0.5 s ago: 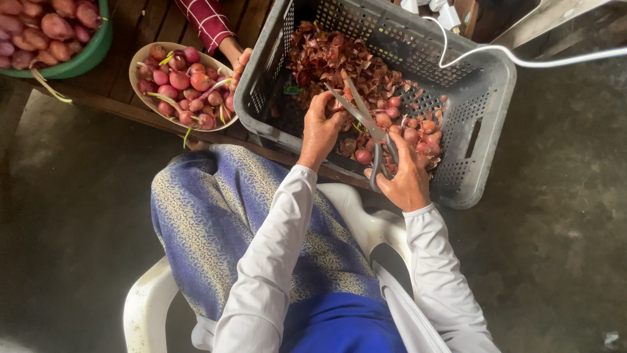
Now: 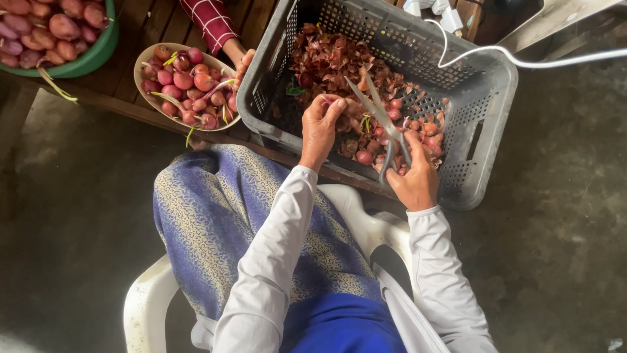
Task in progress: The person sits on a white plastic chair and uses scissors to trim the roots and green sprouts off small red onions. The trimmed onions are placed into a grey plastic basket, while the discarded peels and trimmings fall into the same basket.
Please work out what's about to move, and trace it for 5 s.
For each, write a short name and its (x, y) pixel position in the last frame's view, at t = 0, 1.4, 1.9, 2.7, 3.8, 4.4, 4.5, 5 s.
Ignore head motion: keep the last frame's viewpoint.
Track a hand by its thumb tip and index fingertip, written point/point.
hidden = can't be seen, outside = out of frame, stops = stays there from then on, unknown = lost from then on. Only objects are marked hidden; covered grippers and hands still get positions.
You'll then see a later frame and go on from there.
grey-handled metal scissors: (390, 127) (371, 133) (387, 130) (376, 134) stops
left hand: (343, 100)/(341, 100) (334, 102)/(340, 95) (335, 100)/(341, 93) (338, 98)/(343, 113) (339, 108)/(342, 95) stops
right hand: (377, 169)/(403, 134) (359, 173)/(383, 135) (371, 165)/(394, 133) (358, 174)/(388, 133) (354, 176)/(384, 134) (356, 175)/(389, 132) (355, 176)/(387, 133) (355, 173)/(383, 135)

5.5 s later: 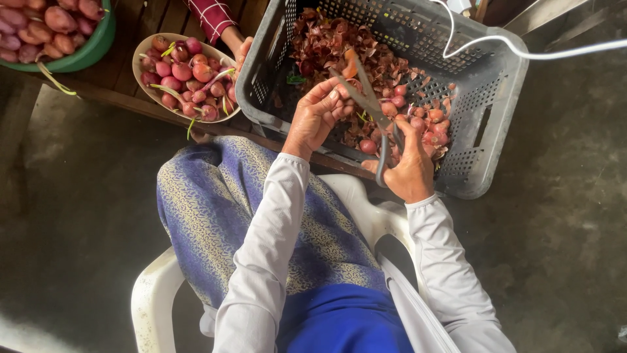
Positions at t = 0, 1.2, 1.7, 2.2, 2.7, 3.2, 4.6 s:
left hand: (338, 93)/(341, 81) (341, 96)/(342, 82) (338, 93)/(341, 85) (339, 91)/(346, 88) (341, 88)/(347, 92) (338, 92)/(342, 83) (340, 98)/(341, 85)

